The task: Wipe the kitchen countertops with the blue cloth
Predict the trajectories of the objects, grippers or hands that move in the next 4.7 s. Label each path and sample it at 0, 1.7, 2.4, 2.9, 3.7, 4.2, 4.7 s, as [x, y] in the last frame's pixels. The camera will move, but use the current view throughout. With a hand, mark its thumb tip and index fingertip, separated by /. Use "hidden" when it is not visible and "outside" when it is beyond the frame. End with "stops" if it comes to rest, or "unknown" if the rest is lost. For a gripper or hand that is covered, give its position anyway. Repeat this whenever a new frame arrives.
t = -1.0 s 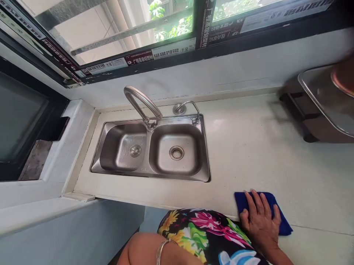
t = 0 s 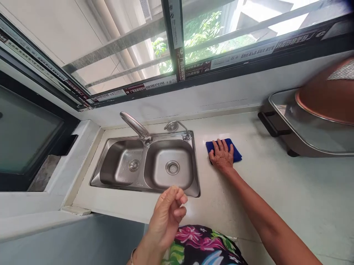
blue cloth: [223, 151] [231, 184] [226, 182] [213, 152] [228, 206] [222, 167] [224, 182]
left hand: [177, 188]/[175, 197] [126, 238]/[130, 237] unknown
right hand: [213, 151]/[214, 142] [221, 183]/[221, 169] [217, 181]/[215, 167] [203, 152]/[204, 143] [220, 214]/[211, 197] [212, 168]/[212, 157] [213, 181]/[213, 168]

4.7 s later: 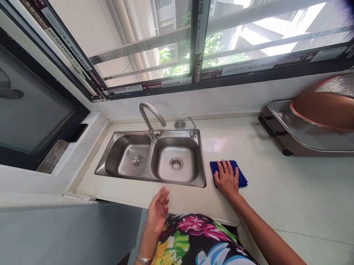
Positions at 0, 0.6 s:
blue cloth: [228, 174] [231, 199]
right hand: [217, 173]/[218, 162] [220, 194]/[214, 179]

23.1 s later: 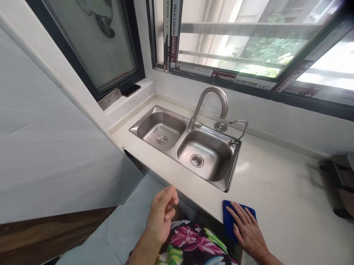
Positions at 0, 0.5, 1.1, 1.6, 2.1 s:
blue cloth: [239, 220] [191, 183] [237, 214] [276, 200] [251, 167]
left hand: [174, 190]/[172, 200] [162, 201]/[162, 200] [159, 200]/[154, 205] unknown
right hand: [233, 225]/[227, 207] [185, 185]/[181, 174] [233, 215]/[229, 199] [269, 197]/[278, 188] [242, 165]/[245, 157]

